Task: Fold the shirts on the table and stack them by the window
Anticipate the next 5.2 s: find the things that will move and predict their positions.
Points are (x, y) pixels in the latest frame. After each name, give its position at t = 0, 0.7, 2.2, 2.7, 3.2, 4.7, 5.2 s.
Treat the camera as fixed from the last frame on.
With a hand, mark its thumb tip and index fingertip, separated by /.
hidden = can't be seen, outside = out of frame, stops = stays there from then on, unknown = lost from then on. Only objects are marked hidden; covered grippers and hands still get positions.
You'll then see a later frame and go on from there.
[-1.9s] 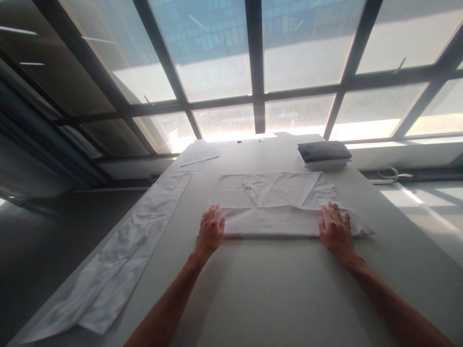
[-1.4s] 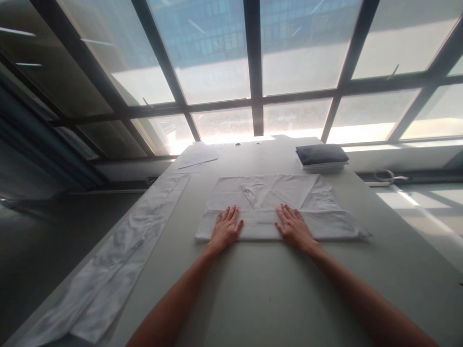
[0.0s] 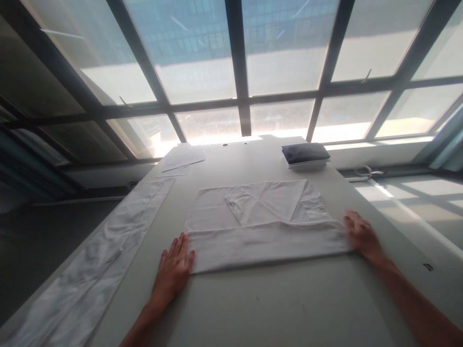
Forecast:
left hand: (190, 252)/(187, 236) (175, 247)/(176, 250) (207, 193)/(206, 190) (201, 182)/(202, 183) (193, 221)/(196, 221) (266, 222)/(272, 215) (226, 215)/(226, 204)
right hand: (347, 218)/(345, 211) (347, 221)/(341, 220) (292, 186)/(288, 183) (296, 178)/(295, 178) (310, 200)/(306, 201) (297, 203)/(295, 196) (298, 204)/(297, 197)

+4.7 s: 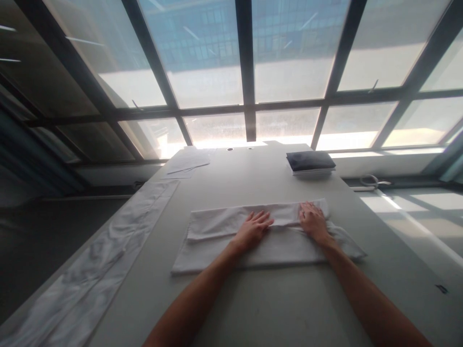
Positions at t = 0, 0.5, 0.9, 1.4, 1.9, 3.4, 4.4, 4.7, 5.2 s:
white shirt: (262, 233) (267, 234) (265, 232) (260, 234) (259, 235) (258, 236) (251, 237) (239, 236) (241, 234)
left hand: (269, 229)/(276, 222) (229, 220)/(230, 208) (238, 212)/(237, 202) (280, 237)/(287, 224) (282, 240)/(288, 225) (289, 239)/(288, 221) (286, 227)/(285, 213) (274, 212)/(276, 211) (273, 225)/(274, 212)
right hand: (302, 211)/(300, 204) (303, 213)/(302, 204) (301, 213)/(301, 203) (295, 209)/(294, 201) (285, 207)/(284, 198) (327, 213)/(328, 219) (298, 208)/(297, 205) (275, 208)/(275, 214) (279, 194)/(278, 203)

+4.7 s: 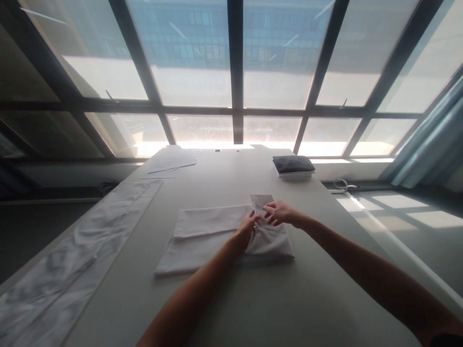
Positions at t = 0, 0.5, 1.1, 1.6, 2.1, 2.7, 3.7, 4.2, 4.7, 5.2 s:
left hand: (261, 210)/(263, 210) (261, 223)/(261, 211) (256, 215)/(256, 217) (255, 219)/(257, 210) (250, 216)/(250, 206) (248, 219)/(249, 213) (263, 241)/(266, 224) (261, 239)/(265, 224) (260, 238)/(263, 222) (260, 223)/(261, 211)
right hand: (263, 207)/(263, 213) (266, 194)/(265, 203) (263, 203)/(266, 206) (258, 228)/(260, 215) (256, 230)/(257, 217) (280, 207)/(276, 203) (265, 217)/(264, 207) (263, 230)/(262, 216) (266, 256)/(266, 236) (266, 233)/(265, 220)

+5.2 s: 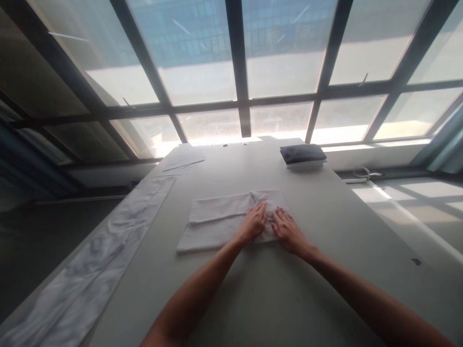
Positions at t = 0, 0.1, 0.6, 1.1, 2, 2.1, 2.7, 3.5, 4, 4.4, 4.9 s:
white shirt: (239, 220) (240, 219) (240, 219) (238, 218) (256, 216) (258, 216) stops
left hand: (265, 214)/(267, 203) (248, 208)/(251, 199) (192, 221)/(184, 218) (197, 213)/(195, 215) (248, 208)/(243, 210) (251, 209)/(245, 216) (251, 206)/(250, 196) (252, 246)/(253, 227) (239, 208)/(240, 201) (250, 207)/(248, 197) (251, 207)/(248, 197)
right hand: (272, 224)/(271, 211) (262, 215)/(261, 203) (251, 207)/(252, 195) (252, 207)/(252, 194) (247, 223)/(237, 218) (256, 210)/(248, 207) (255, 209)/(251, 198) (249, 211)/(247, 202) (249, 211)/(247, 201) (256, 195)/(254, 190) (254, 193)/(253, 195)

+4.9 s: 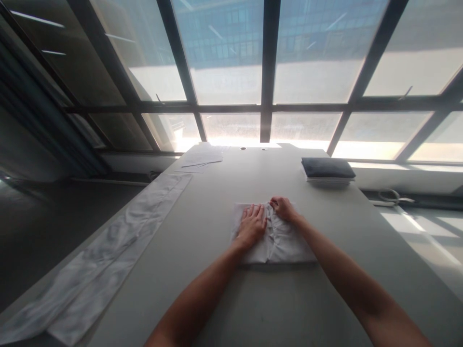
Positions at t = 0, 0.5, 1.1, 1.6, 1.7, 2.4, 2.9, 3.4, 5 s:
white shirt: (272, 232) (270, 232) (271, 232) (270, 231) (270, 231) (272, 232) (291, 232) (284, 230) (273, 232)
right hand: (270, 203)/(269, 204) (271, 230)/(272, 215) (297, 258)/(276, 240) (307, 252)/(289, 232) (303, 254)/(287, 233) (295, 253)/(278, 229) (337, 233)/(334, 223) (349, 234)/(345, 232) (293, 253)/(280, 228)

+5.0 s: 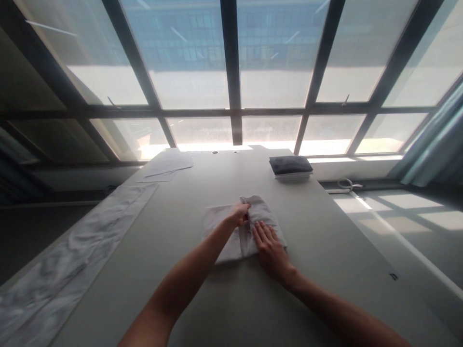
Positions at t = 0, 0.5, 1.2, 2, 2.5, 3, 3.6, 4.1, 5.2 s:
left hand: (253, 205)/(253, 207) (250, 209)/(250, 210) (250, 207)/(252, 209) (256, 212)/(255, 203) (268, 246)/(266, 225) (268, 245)/(266, 227) (247, 219)/(248, 210) (241, 218)/(239, 207) (250, 225)/(243, 211)
right hand: (263, 247)/(250, 226) (263, 212)/(258, 205) (259, 198)/(260, 199) (265, 228)/(265, 215) (261, 217)/(258, 207) (273, 202)/(272, 196) (274, 244)/(267, 228) (267, 250)/(257, 237) (269, 225)/(265, 220)

